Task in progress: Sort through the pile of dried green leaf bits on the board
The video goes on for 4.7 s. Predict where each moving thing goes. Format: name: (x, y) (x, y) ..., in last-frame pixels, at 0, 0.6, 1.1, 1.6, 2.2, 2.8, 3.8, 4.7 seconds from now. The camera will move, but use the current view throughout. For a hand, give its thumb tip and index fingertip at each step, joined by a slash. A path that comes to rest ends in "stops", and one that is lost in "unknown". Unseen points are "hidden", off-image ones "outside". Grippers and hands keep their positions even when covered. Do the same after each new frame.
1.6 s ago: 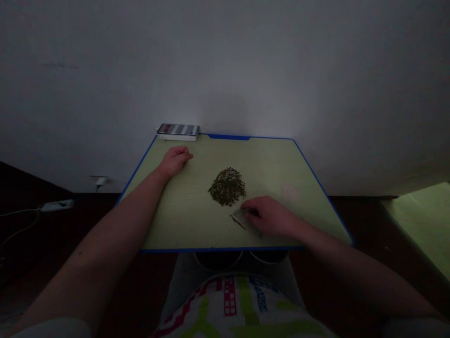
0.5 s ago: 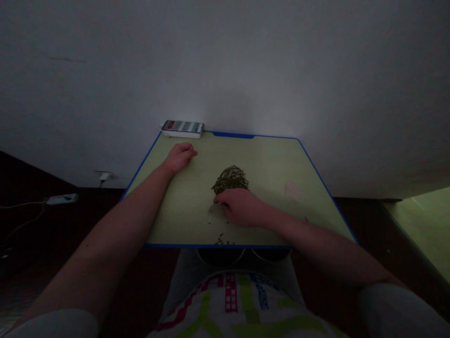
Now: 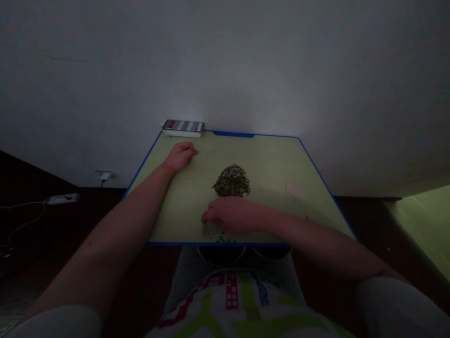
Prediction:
clear plastic scraper: (212, 228) (221, 232) (216, 226) (210, 235) (226, 225) (271, 184) (247, 214) (246, 210)
right hand: (213, 219)/(204, 224) (227, 227)/(217, 227) (222, 221)/(212, 221) (215, 230)/(204, 233) (235, 223)/(224, 221) (273, 191)/(268, 180) (249, 220)/(245, 207) (248, 217)/(244, 202)

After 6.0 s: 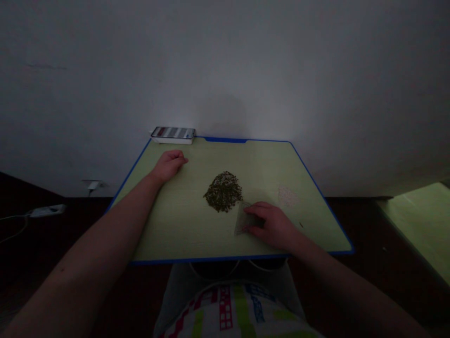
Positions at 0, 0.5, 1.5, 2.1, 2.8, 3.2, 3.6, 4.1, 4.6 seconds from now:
clear plastic scraper: (243, 219) (252, 217) (250, 207) (267, 203) (297, 182) (274, 169) (253, 188) (252, 195) (254, 189)
right hand: (248, 227)/(243, 212) (257, 226)/(251, 211) (253, 215)/(246, 201) (270, 211)/(264, 200) (295, 194)/(293, 177) (276, 171)/(273, 163) (259, 188)/(251, 189) (257, 196)/(249, 196) (257, 189)/(250, 189)

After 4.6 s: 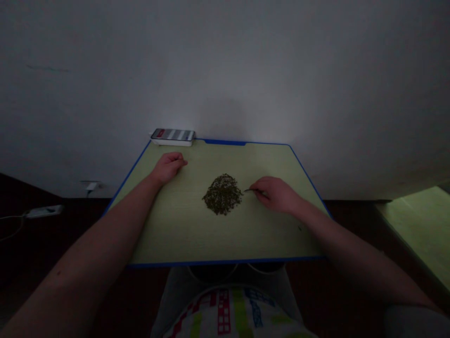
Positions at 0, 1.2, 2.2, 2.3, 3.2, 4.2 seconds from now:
clear plastic scraper: (253, 192) (257, 193) (253, 195) (251, 195) (262, 200) (282, 183)
right hand: (256, 192)/(249, 192) (261, 193)/(253, 197) (259, 194)/(251, 198) (258, 194)/(250, 197) (266, 200)/(259, 204) (279, 181)/(272, 181)

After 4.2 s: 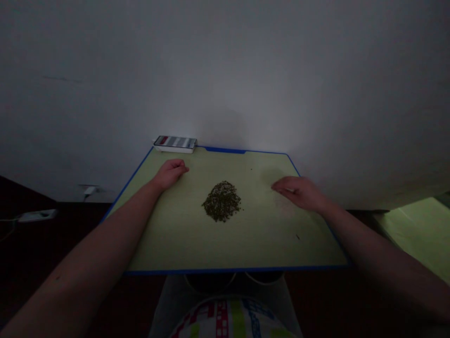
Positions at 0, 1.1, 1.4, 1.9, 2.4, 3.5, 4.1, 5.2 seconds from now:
clear plastic scraper: (281, 192) (240, 180) (239, 184) (243, 186) (255, 183) (275, 208) (253, 202) (255, 207)
right hand: (278, 189)/(271, 189) (245, 178)/(238, 174) (242, 181)/(236, 177) (243, 183)/(241, 180) (256, 185)/(255, 183) (275, 204)/(274, 209) (256, 201)/(247, 198) (254, 205)/(245, 202)

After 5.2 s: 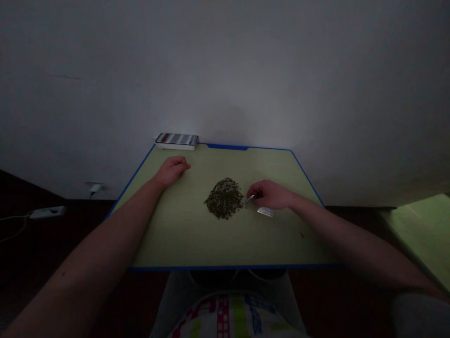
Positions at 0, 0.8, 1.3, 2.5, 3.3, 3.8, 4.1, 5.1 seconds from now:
clear plastic scraper: (257, 204) (257, 205) (258, 206) (255, 208) (255, 209) (254, 210) (254, 211) (229, 242)
small batch of dried leaf bits: hidden hidden hidden (242, 209) (240, 213) (240, 213) (240, 213) (227, 250)
right hand: (257, 202)/(248, 199) (258, 203)/(247, 201) (257, 203)/(248, 200) (255, 205)/(246, 202) (256, 207)/(245, 203) (253, 207)/(243, 205) (254, 210)/(243, 207) (239, 239)/(226, 238)

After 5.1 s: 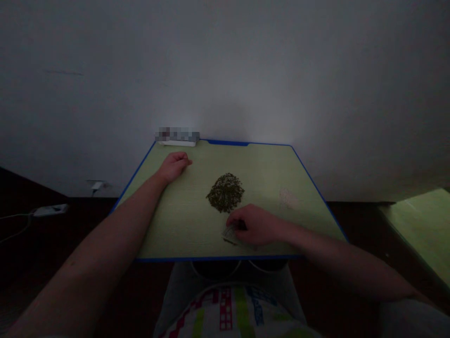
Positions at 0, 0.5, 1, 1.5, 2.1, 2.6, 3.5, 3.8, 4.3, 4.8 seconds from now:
clear plastic scraper: (231, 234) (224, 247) (228, 250) (264, 185) (253, 190) (252, 194) stops
right hand: (241, 232)/(228, 231) (234, 248)/(219, 246) (239, 246)/(223, 245) (265, 180)/(263, 182) (258, 188)/(251, 191) (258, 190)/(250, 194) stops

